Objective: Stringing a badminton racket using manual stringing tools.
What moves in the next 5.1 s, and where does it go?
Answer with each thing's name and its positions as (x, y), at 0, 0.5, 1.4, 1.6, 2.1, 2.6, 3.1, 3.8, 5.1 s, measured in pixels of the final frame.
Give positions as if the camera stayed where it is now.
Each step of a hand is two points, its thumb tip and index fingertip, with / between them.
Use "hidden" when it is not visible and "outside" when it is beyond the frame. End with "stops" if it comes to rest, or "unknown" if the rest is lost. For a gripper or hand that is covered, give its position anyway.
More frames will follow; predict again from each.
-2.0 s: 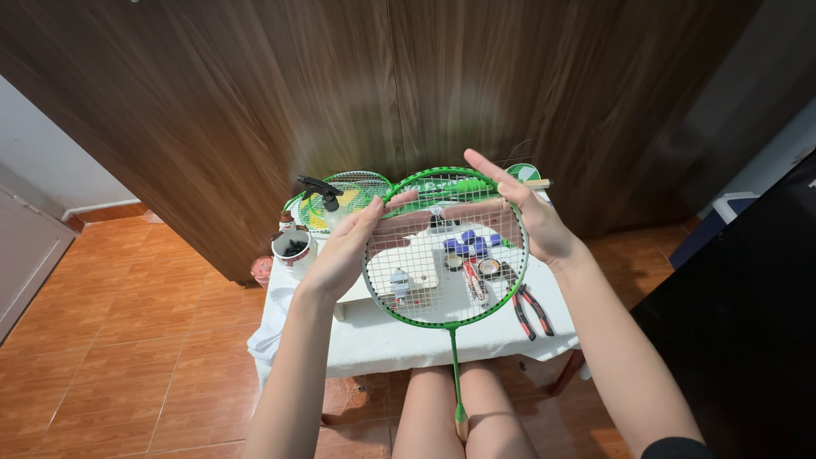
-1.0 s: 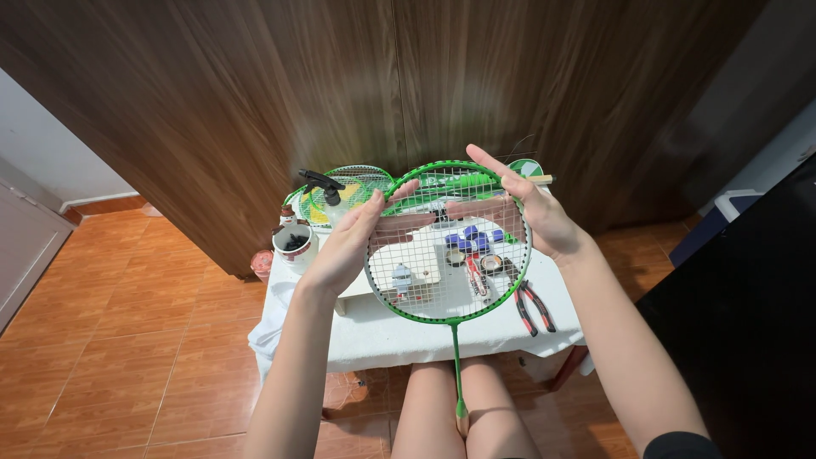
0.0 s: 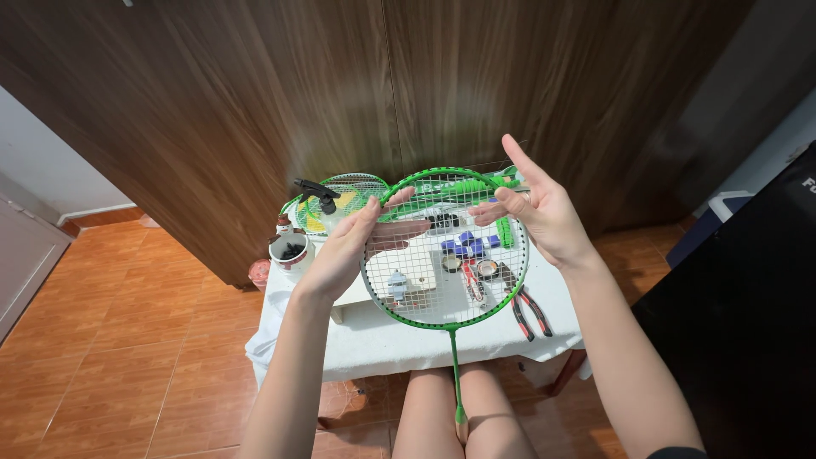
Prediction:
right hand: (501, 195)/(505, 142) (501, 194)/(515, 139) (508, 180)/(473, 179) (506, 179)/(471, 181) (504, 180)/(465, 173) (505, 185)/(477, 164) (507, 188)/(482, 162) (510, 184)/(482, 162) (522, 181)/(460, 181)

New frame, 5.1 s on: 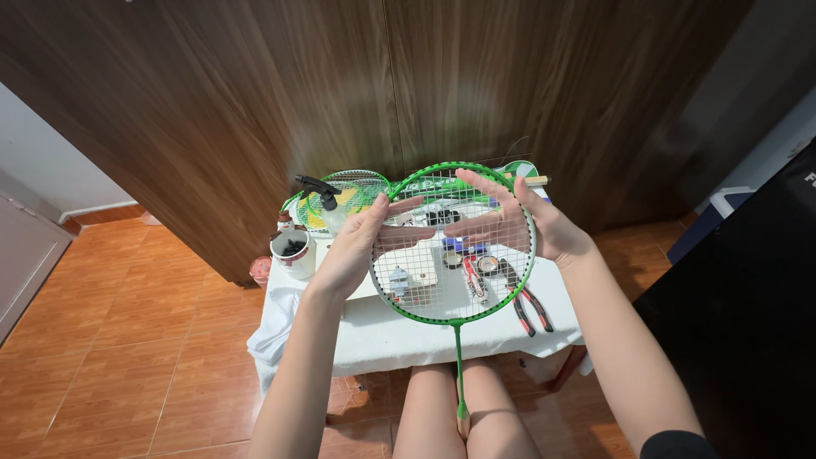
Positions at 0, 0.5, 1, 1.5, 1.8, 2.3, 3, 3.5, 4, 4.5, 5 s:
left hand: (381, 195)/(421, 200) (378, 192)/(424, 200) (375, 193)/(424, 204) (372, 187)/(420, 200) (375, 186)/(424, 205) (372, 188)/(423, 207) (368, 190)/(421, 210) (375, 189)/(426, 209) stops
right hand: (523, 175)/(460, 176) (515, 179)/(459, 177) (519, 191)/(485, 178) (514, 181)/(483, 167) (517, 179)/(470, 177) (515, 179)/(469, 175) (512, 183)/(488, 169) (512, 192)/(471, 175) (530, 191)/(465, 178) (529, 187)/(461, 182) (528, 185)/(469, 179)

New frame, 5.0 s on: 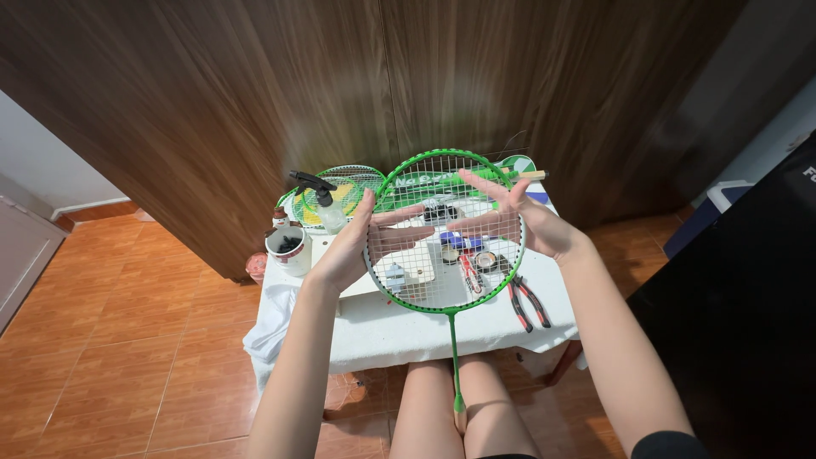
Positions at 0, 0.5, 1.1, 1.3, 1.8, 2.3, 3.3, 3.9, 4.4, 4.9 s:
left hand: (368, 188)/(425, 209) (364, 189)/(423, 211) (360, 187)/(416, 209) (361, 184)/(415, 206) (357, 200)/(392, 204) (358, 201)/(394, 206) (363, 201)/(409, 209) stops
right hand: (524, 180)/(465, 174) (527, 177)/(475, 173) (516, 203)/(491, 181) (514, 198)/(495, 165) (507, 195)/(497, 160) (513, 192)/(502, 161) (528, 223)/(470, 176) (516, 225)/(480, 173) (517, 221)/(497, 171) (526, 215)/(468, 183)

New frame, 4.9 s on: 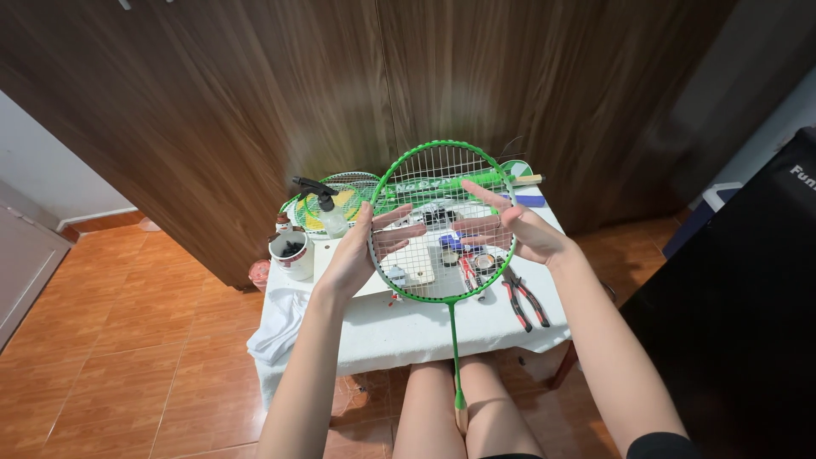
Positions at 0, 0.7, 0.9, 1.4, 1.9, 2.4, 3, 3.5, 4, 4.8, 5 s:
left hand: (364, 201)/(409, 208) (362, 201)/(419, 210) (362, 201)/(419, 211) (361, 206)/(398, 212) (359, 208)/(412, 219) (358, 209)/(414, 222) (360, 209)/(418, 219) (362, 207)/(425, 221) (360, 207)/(422, 221) stops
right hand: (520, 212)/(465, 184) (523, 214)/(466, 184) (525, 215)/(465, 186) (519, 216)/(464, 187) (515, 210)/(456, 195) (523, 214)/(457, 194) (536, 212)/(453, 196) (538, 211)/(463, 194) (526, 210)/(468, 191) (523, 224)/(487, 195) (522, 223)/(487, 192)

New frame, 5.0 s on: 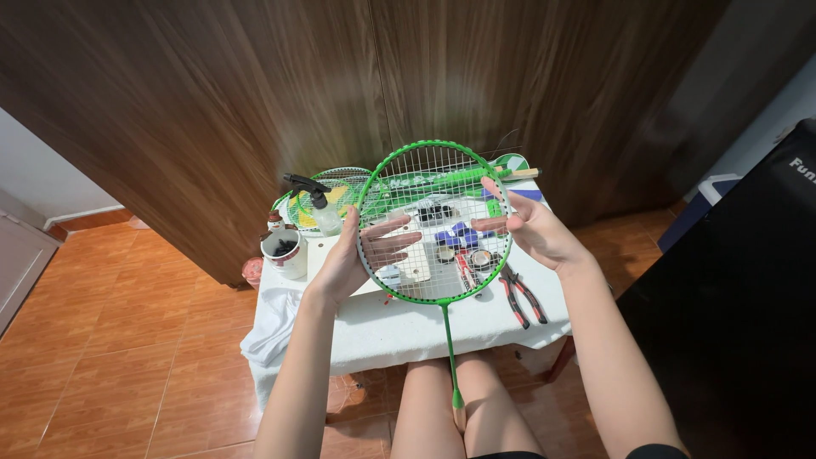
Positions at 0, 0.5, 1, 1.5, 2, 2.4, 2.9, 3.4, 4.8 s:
left hand: (350, 205)/(410, 219) (354, 208)/(411, 222) (351, 208)/(407, 218) (350, 209)/(404, 216) (348, 210)/(402, 219) (348, 211)/(400, 219) (360, 210)/(429, 221) (357, 207)/(430, 220) (351, 210)/(408, 224)
right hand: (517, 220)/(482, 188) (507, 208)/(459, 199) (514, 222)/(458, 195) (502, 220)/(467, 187) (502, 222)/(481, 178) (503, 221)/(486, 178) (525, 220)/(467, 189) (521, 220)/(466, 188) (522, 218)/(457, 195)

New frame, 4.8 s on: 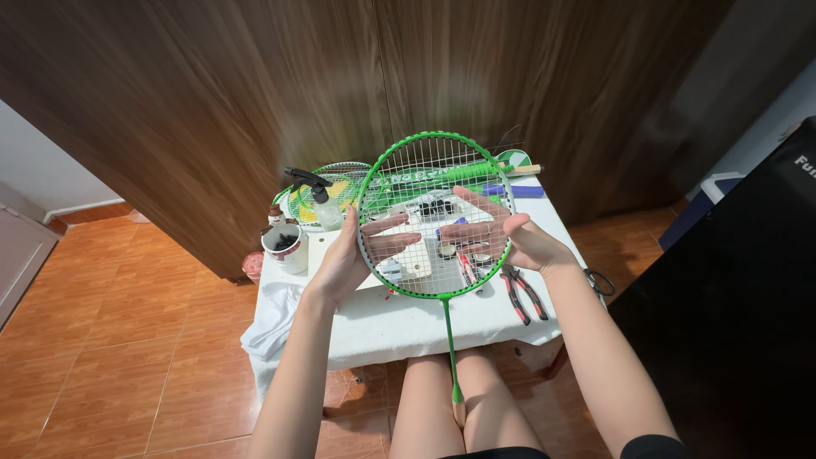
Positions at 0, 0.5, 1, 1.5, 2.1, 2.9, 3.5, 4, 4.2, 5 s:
right hand: (522, 213)/(457, 191) (520, 213)/(457, 190) (509, 222)/(464, 193) (508, 217)/(481, 188) (508, 220)/(493, 179) (506, 226)/(457, 203) (492, 231)/(465, 198) (499, 226)/(479, 189) (502, 228)/(484, 187) (487, 231)/(451, 206)

